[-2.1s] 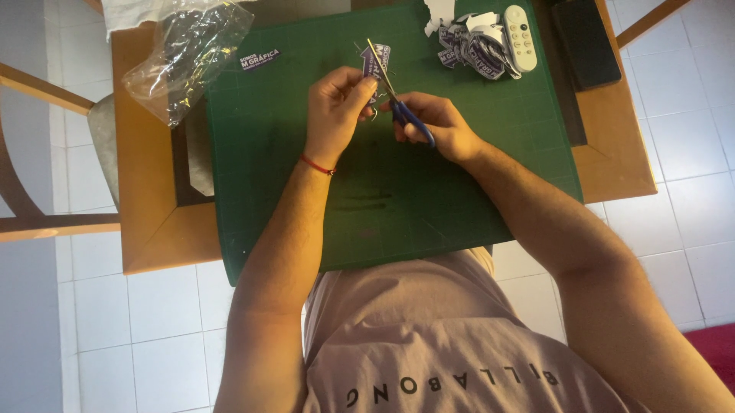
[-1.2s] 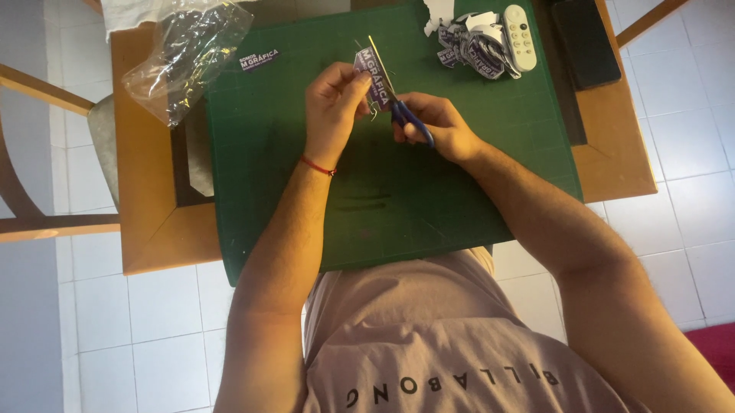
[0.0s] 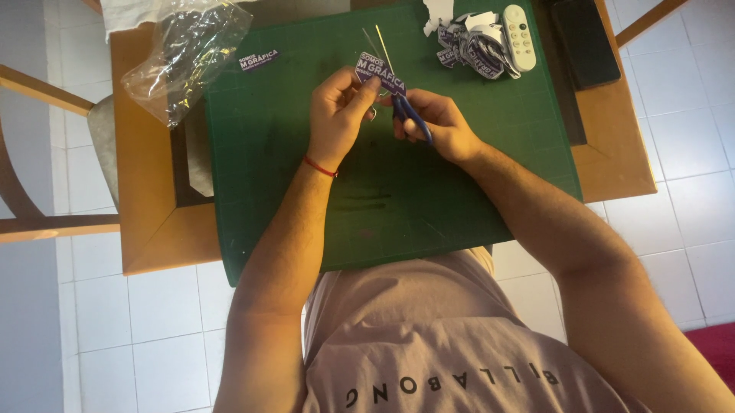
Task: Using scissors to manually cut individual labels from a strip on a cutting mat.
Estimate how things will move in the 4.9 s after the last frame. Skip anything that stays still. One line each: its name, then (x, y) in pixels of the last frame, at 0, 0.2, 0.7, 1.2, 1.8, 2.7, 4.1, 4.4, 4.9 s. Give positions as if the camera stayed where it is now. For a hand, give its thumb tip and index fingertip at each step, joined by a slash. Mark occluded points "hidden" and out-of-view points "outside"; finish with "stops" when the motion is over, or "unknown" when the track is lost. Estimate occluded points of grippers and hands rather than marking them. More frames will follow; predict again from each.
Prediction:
purple printed label: (380, 75) (380, 75) (382, 74) (377, 82) (376, 83) (374, 78) (375, 77) (375, 77) (368, 82)
left hand: (378, 83)/(376, 94) (378, 83)/(374, 96) (379, 84)/(377, 93) (370, 85)/(372, 89) (371, 85)/(372, 92) (370, 82)/(372, 86) (370, 77)/(372, 82) (373, 77)/(375, 80) (366, 77)/(368, 81)

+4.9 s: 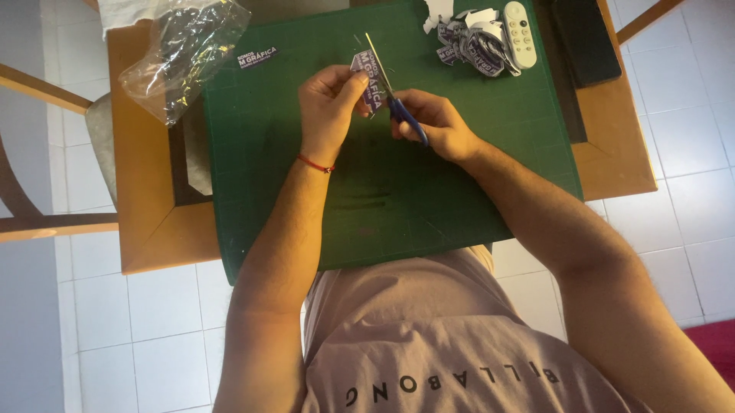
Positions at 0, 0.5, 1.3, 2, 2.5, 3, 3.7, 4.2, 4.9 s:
purple printed label: (367, 80) (364, 83) (367, 90) (366, 90) (370, 88) (381, 83) (384, 81) (378, 80) (374, 80)
left hand: (365, 75)/(368, 79) (363, 77)/(366, 83) (368, 83)/(369, 91) (367, 82)/(369, 90) (370, 81)/(369, 91) (375, 84)/(375, 90) (381, 87)/(378, 97) (372, 79)/(371, 87) (368, 76)/(367, 88)

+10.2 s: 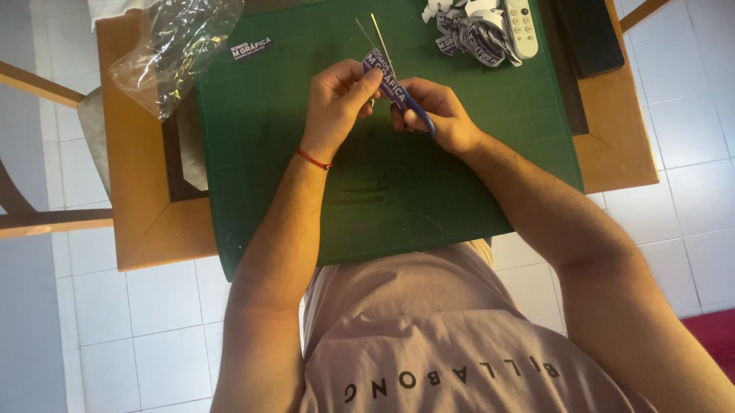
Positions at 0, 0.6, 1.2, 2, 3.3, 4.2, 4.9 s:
left hand: (379, 76)/(375, 91) (373, 71)/(375, 82) (366, 66)/(367, 76) (369, 68)/(367, 81) (379, 78)/(380, 86) (376, 77)/(375, 85) (369, 72)/(369, 84)

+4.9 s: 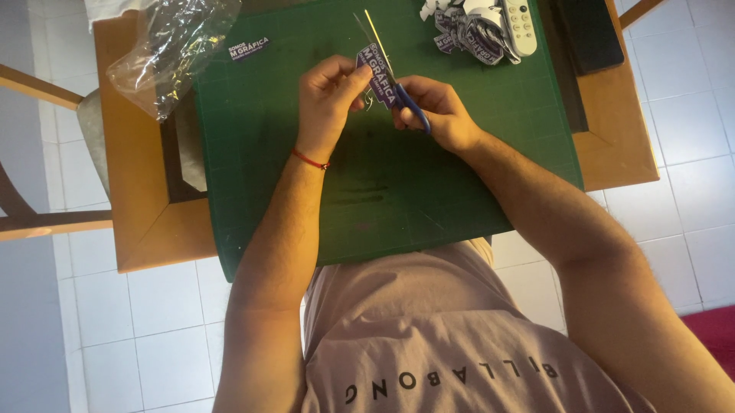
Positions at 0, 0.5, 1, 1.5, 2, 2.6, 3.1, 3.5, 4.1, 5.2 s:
left hand: (368, 70)/(368, 83) (371, 70)/(372, 78) (380, 72)/(379, 85) (378, 72)/(378, 85) (376, 70)/(374, 84) (373, 70)/(371, 86) (387, 80)/(382, 94) stops

